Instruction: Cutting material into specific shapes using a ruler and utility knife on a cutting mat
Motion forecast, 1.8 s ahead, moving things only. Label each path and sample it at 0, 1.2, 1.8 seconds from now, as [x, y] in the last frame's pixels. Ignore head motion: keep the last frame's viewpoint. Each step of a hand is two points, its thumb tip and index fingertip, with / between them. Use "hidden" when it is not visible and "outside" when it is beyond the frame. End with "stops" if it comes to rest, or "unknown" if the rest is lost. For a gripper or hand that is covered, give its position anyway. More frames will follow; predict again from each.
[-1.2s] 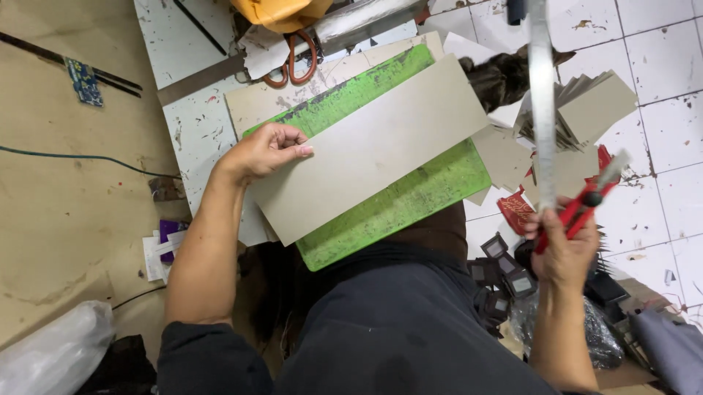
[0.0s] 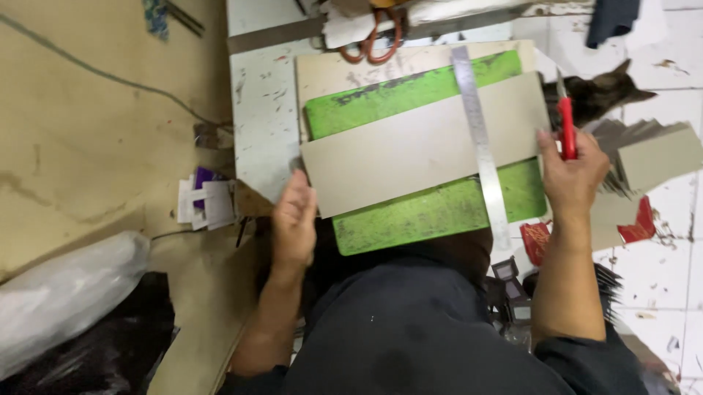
red utility knife: [566, 118] [583, 145] [512, 136]
left hand: [313, 190]/[299, 168] [314, 184]/[291, 156] [307, 193]/[293, 169]
right hand: [543, 131]/[554, 146] [559, 152]/[569, 156] [488, 142]/[502, 134]

